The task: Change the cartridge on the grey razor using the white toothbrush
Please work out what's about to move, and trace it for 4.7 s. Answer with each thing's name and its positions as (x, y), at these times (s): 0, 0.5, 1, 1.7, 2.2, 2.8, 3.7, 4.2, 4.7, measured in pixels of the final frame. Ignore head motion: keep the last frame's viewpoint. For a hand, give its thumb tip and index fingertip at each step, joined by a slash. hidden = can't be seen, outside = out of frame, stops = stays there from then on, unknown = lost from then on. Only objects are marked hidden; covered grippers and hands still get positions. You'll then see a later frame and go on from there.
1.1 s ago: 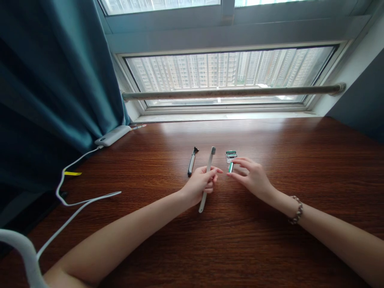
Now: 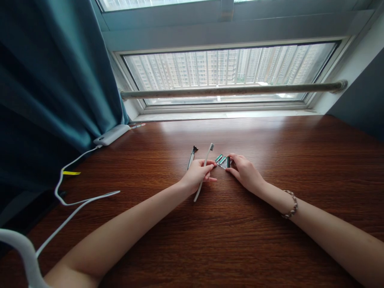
white toothbrush: (203, 172) (205, 175) (206, 175) (203, 177) (205, 178) stops
clear cartridge tray: (222, 162) (223, 161) (223, 162) (223, 169) (224, 167) (223, 166) (224, 169) stops
green and black razor cartridge: (229, 162) (228, 162) (227, 162) (230, 168) (232, 166) (228, 165) (230, 169) (231, 171) (230, 168)
green and black razor cartridge: (219, 158) (220, 157) (220, 158) (217, 168) (217, 166) (216, 166) (218, 169) stops
left hand: (216, 166)/(218, 164) (218, 168)/(219, 163) (223, 168)/(220, 160) (217, 165)/(216, 171) (218, 165)/(218, 171) stops
right hand: (228, 168)/(226, 158) (227, 168)/(228, 158) (226, 168)/(228, 157) (231, 179)/(229, 161) (232, 177)/(232, 160) (232, 174)/(229, 155) (232, 175)/(231, 164) (235, 178)/(230, 166) (234, 174)/(232, 164)

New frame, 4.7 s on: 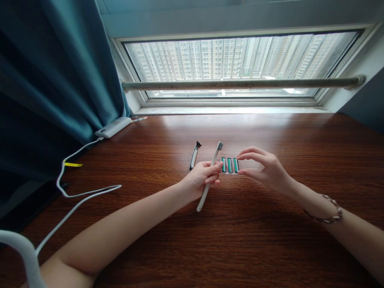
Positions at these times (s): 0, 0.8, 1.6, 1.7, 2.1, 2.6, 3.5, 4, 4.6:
right hand: (240, 172)/(238, 161) (243, 163)/(239, 160) (240, 168)/(241, 171) (239, 168)/(240, 172) (241, 166)/(240, 168) (241, 167)/(241, 172) (241, 166)/(241, 164) (239, 167)/(239, 166) (237, 169)/(237, 169)

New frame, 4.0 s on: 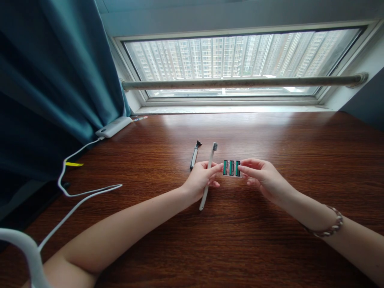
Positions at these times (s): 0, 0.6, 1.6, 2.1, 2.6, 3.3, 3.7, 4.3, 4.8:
white toothbrush: (208, 176) (208, 176) (211, 176) (213, 180) (222, 193) (253, 159) (245, 163) stops
clear cartridge tray: (232, 168) (230, 171) (254, 148) stops
green and black razor cartridge: (238, 168) (235, 171) (258, 150) stops
green and black razor cartridge: (225, 167) (224, 169) (227, 170) (230, 174) (240, 198) (224, 164) (223, 159) stops
left hand: (224, 164)/(222, 170) (227, 169)/(221, 171) (227, 169)/(221, 172) (230, 174)/(225, 176) (242, 198)/(241, 195) (223, 163)/(224, 157) (224, 166)/(222, 152) stops
right hand: (240, 167)/(239, 165) (238, 168)/(237, 168) (258, 149)/(258, 145) (260, 144)/(262, 143) (234, 180)/(226, 181) (248, 160)/(240, 152) (244, 164)/(237, 159) (242, 169)/(236, 164) (244, 167)/(239, 164)

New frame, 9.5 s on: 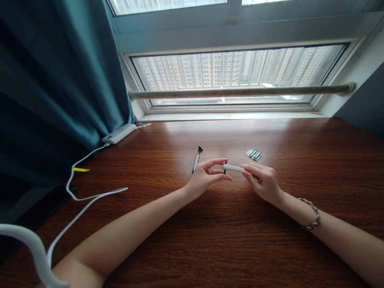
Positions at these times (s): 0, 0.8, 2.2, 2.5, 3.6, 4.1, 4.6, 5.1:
left hand: (228, 177)/(228, 161) (226, 175)/(225, 166) (227, 176)/(228, 161) (226, 174)/(226, 166) (220, 165)/(228, 158) (228, 177)/(225, 152) (228, 179)/(225, 155) (226, 174)/(221, 154)
right hand: (244, 172)/(239, 169) (244, 172)/(239, 169) (246, 170)/(241, 166) (246, 170)/(241, 167) (247, 170)/(241, 168) (248, 171)/(241, 170) (249, 164)/(246, 171) (246, 165)/(243, 163)

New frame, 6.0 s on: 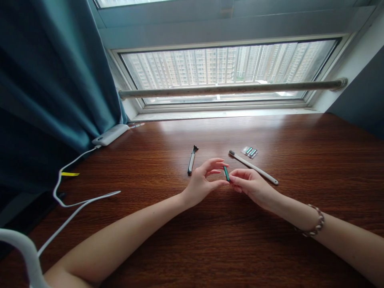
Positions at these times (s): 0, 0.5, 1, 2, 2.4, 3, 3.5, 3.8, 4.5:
grey razor handle: (192, 161) (192, 161) (192, 161) (192, 161) (213, 173) (227, 186) (226, 189) (226, 190) (226, 193)
green and black razor cartridge: (226, 174) (227, 174) (226, 181) (232, 168) (236, 160) (236, 165) (236, 167) (236, 168) (237, 171)
left hand: (227, 184)/(224, 161) (221, 167)/(226, 170) (227, 180)/(231, 177) (197, 153)/(191, 152) (220, 167)/(213, 166) (229, 178)/(233, 185) (229, 177)/(236, 189) (231, 177)/(232, 191) (232, 180)/(236, 192)
right hand: (231, 178)/(231, 184) (231, 178)/(230, 183) (232, 177)/(228, 177) (231, 175)/(233, 168) (241, 164)/(234, 160) (244, 171)/(232, 163) (243, 173)/(228, 165) (243, 174)/(228, 166) (244, 178)/(229, 167)

